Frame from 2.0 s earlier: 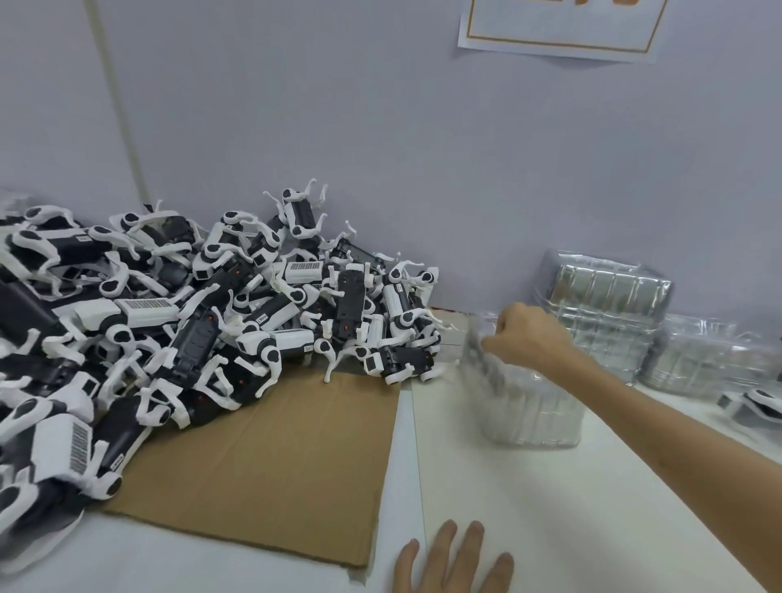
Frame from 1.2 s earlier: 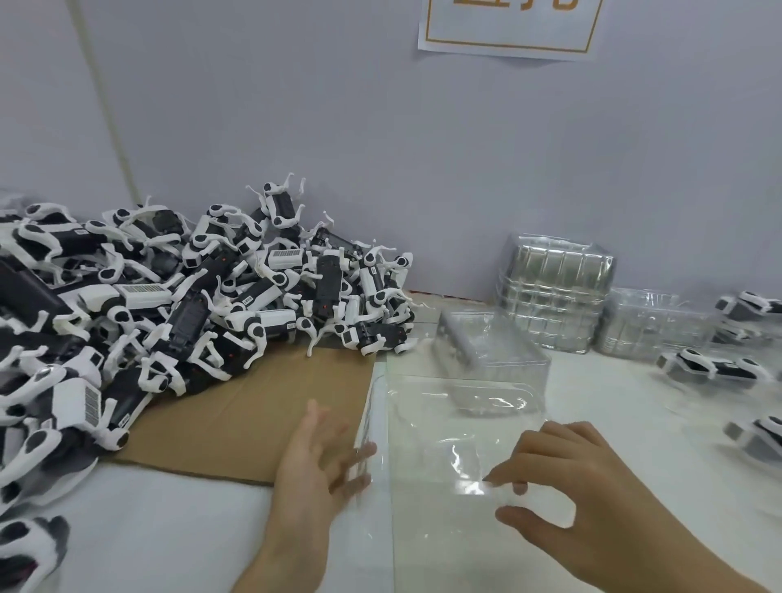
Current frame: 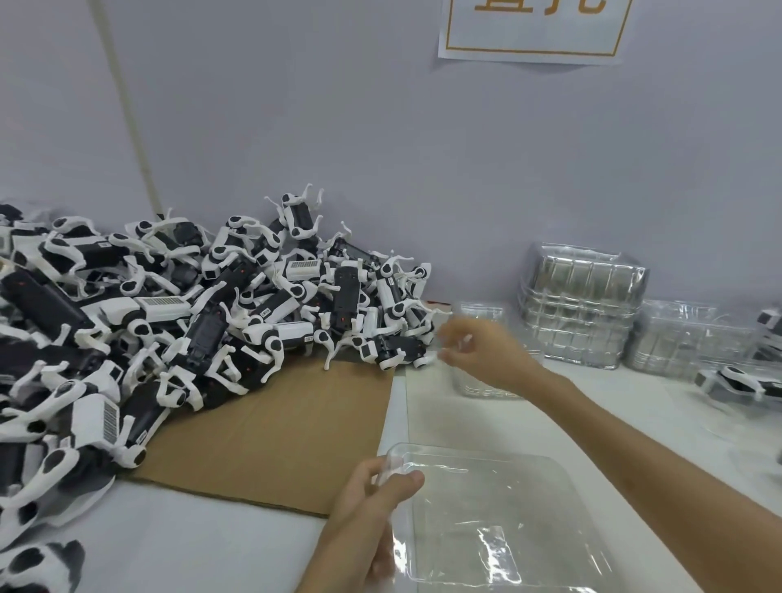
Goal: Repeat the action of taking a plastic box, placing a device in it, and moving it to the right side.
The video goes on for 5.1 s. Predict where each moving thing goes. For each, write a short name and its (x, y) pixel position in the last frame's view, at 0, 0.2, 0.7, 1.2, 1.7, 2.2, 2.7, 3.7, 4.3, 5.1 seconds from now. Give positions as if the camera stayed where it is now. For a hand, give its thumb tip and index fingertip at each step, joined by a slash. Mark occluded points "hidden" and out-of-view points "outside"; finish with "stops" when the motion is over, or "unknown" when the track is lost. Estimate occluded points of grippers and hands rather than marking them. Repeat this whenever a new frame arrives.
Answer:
clear plastic box: (495, 523) (477, 517) (478, 529) (538, 590) outside outside outside (525, 584) (510, 564) (501, 536)
black and white robot dog: (398, 350) (386, 347) (402, 364) (496, 345) (455, 416) (415, 399) (560, 379) (495, 459) (477, 482) (486, 493)
left hand: (420, 488)/(410, 465) (410, 486)/(403, 465) (441, 472)/(409, 441) (432, 472)/(425, 441) (438, 492)/(436, 432) (430, 475)/(389, 426) (434, 512)/(419, 438) (396, 476)/(413, 433) (416, 485)/(445, 476) (413, 492)/(423, 437)
right hand: (438, 354)/(435, 342) (391, 349)/(393, 342) (412, 319)/(417, 337) (549, 301)/(532, 312) (501, 357)/(473, 362) (431, 422)/(419, 380) (579, 383)/(547, 355) (504, 464)/(488, 427) (489, 476)/(469, 440) (517, 425)/(508, 410)

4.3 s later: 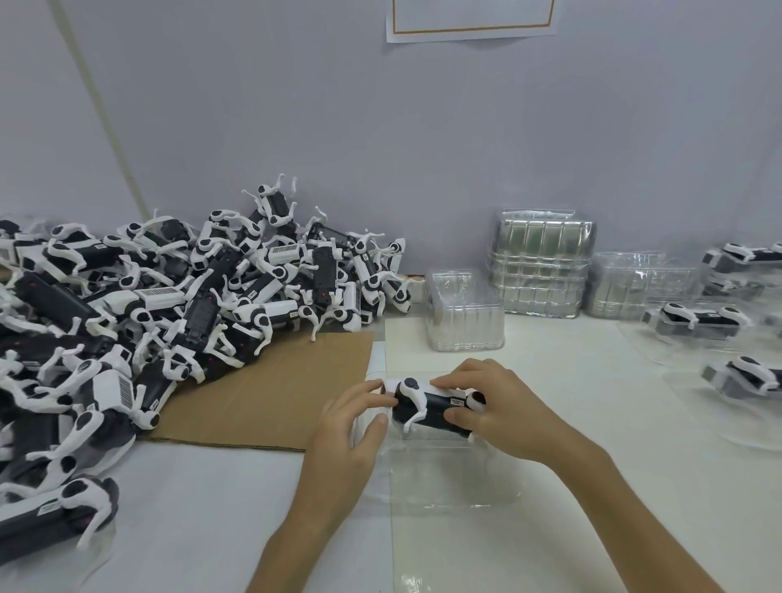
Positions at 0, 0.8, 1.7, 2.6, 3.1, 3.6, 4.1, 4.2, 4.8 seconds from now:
clear plastic box: (446, 452) (449, 443) (403, 370) (393, 381) (397, 383) (390, 376) (392, 379) (393, 380) (386, 376)
black and white robot dog: (434, 408) (437, 412) (403, 366) (393, 373) (397, 373) (393, 369) (391, 370) (393, 373) (387, 368)
left hand: (382, 414)/(403, 403) (377, 417)/(385, 376) (390, 415)/(342, 354) (390, 416)/(330, 357) (401, 417)/(331, 352) (396, 417)/(325, 360) (395, 415)/(323, 358) (398, 419)/(326, 360) (391, 413)/(309, 355)
right hand: (445, 404)/(428, 378) (464, 360)/(460, 351) (443, 367)/(457, 320) (444, 375)/(449, 333) (428, 456)/(386, 413) (417, 456)/(387, 404) (413, 443)/(376, 418) (412, 443)/(376, 417) (407, 435)/(379, 406)

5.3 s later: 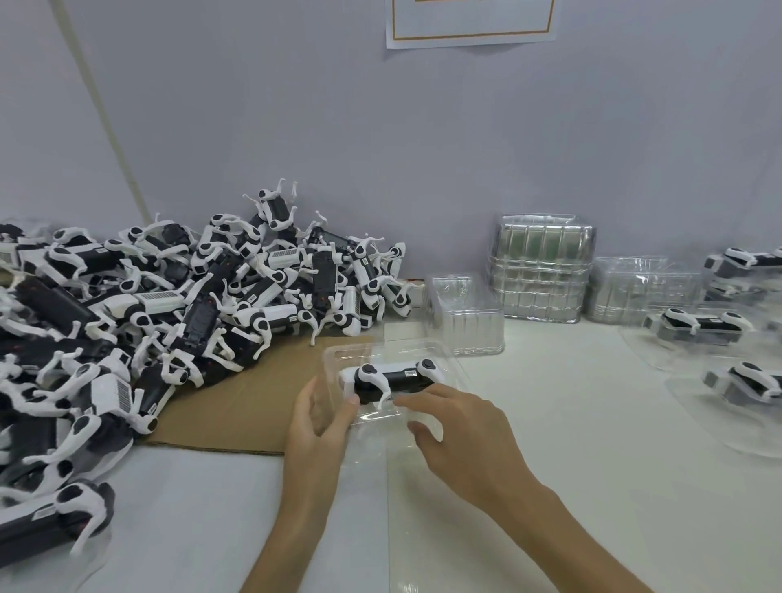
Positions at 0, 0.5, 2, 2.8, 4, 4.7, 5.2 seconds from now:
stack of clear plastic boxes: (464, 314) (464, 314) (464, 314) (464, 314) (410, 366) (375, 370) (393, 369)
clear plastic box: (393, 391) (427, 404) (585, 337) (648, 335) (653, 339) stops
black and white robot dog: (391, 379) (423, 390) (582, 320) (648, 319) (658, 324) stops
left hand: (354, 391)/(333, 365) (385, 394)/(370, 370) (381, 414)/(394, 395) (387, 421)/(396, 402) (365, 401)/(369, 390) (378, 406)/(388, 396) (407, 415)/(402, 405)
right hand: (409, 418)/(387, 397) (389, 428)/(378, 387) (549, 354)/(533, 321) (600, 353)/(594, 324) (434, 403)/(431, 377) (415, 435)/(413, 393) (413, 425)/(412, 406)

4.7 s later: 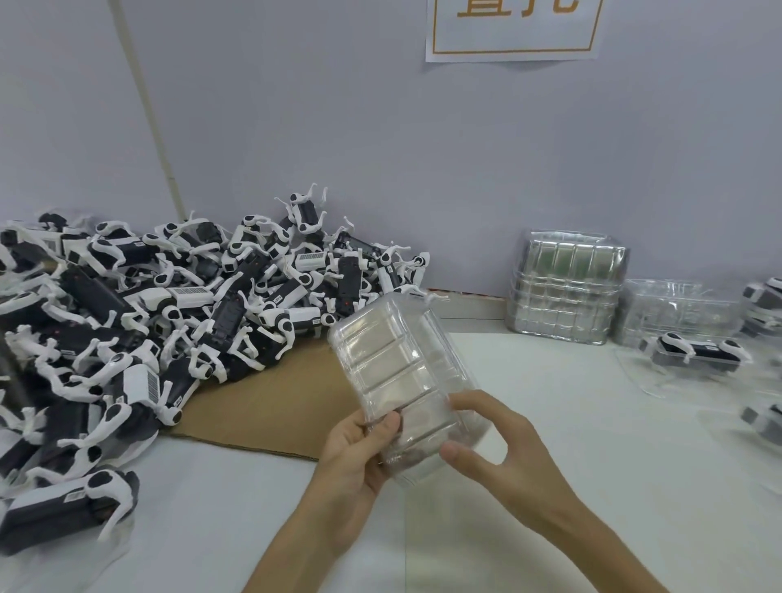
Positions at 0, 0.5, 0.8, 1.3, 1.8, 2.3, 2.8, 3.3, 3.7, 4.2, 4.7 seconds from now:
stack of clear plastic boxes: (406, 381) (424, 381) (431, 383) (452, 384) (455, 381) (455, 376) (439, 380) (380, 390) (374, 394) (376, 393) (379, 396)
clear plastic box: hidden hidden hidden hidden hidden hidden (507, 368) (536, 353) (509, 390) (484, 377) (485, 343)
left hand: (403, 418)/(412, 407) (432, 428)/(427, 417) (420, 417)/(444, 408) (445, 438)/(474, 461) (445, 430)/(470, 446) (432, 437)/(460, 443) (413, 425)/(437, 440) (325, 400)/(347, 391) (318, 398)/(335, 394) (322, 401)/(339, 398) (327, 405)/(346, 394)
right hand: (441, 451)/(439, 407) (437, 440)/(438, 419) (445, 433)/(472, 365) (428, 454)/(482, 345) (440, 441)/(496, 343) (435, 433)/(516, 329) (467, 415)/(531, 330) (526, 407)/(564, 321) (537, 414)/(531, 374) (548, 403)/(528, 369) (489, 386)/(480, 364)

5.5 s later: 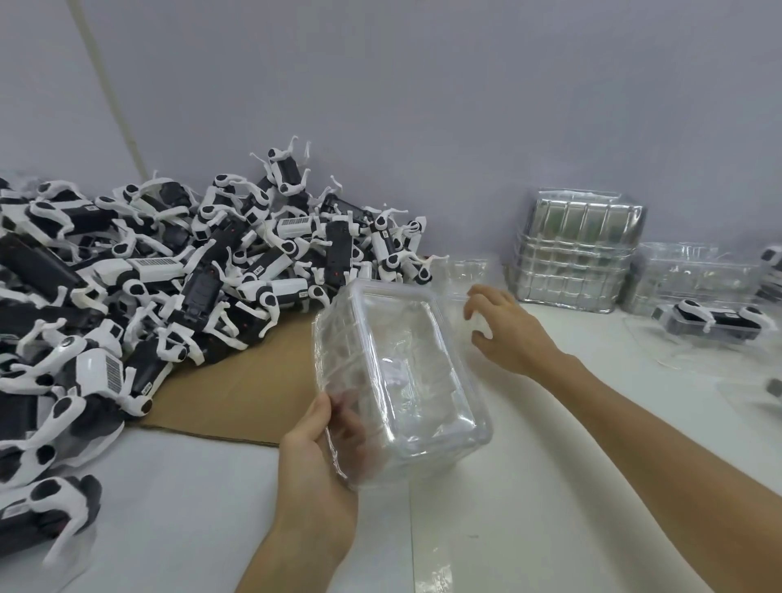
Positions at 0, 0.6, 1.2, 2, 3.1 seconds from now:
stack of clear plastic boxes: (401, 381) (411, 388) (414, 379) (422, 356) (539, 343)
clear plastic box: (470, 291) (475, 283) (481, 273) stops
left hand: (331, 391)/(357, 386) (342, 391)/(366, 379) (354, 385)/(381, 377) (412, 379)/(431, 383) (357, 398)/(371, 395)
right hand: (478, 332)/(470, 317) (481, 320)/(482, 308) (466, 288)/(452, 287) (460, 400)/(457, 384) (571, 386)/(572, 338)

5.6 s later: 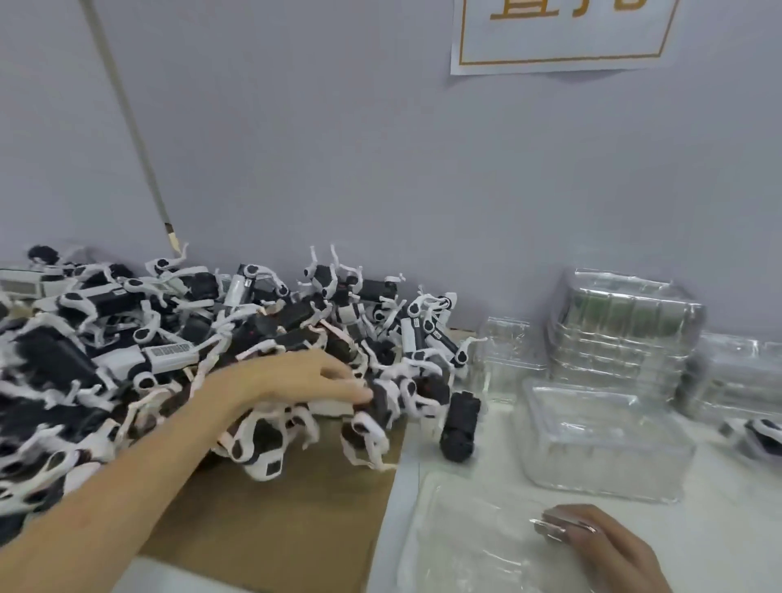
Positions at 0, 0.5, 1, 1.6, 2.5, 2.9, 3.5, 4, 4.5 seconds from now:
clear plastic box: (495, 540) (490, 532) (487, 525) (519, 588) outside outside outside outside outside
black and white robot dog: hidden (323, 447) (323, 447) (323, 447) (314, 480) (288, 456) (525, 501) (572, 592) outside
left hand: (371, 392)/(365, 402) (389, 358)/(385, 333) (377, 392)/(384, 372) (330, 325)/(350, 341) (342, 507)/(324, 461) (287, 470)/(303, 424) (470, 547)/(499, 490) outside/(505, 533) outside

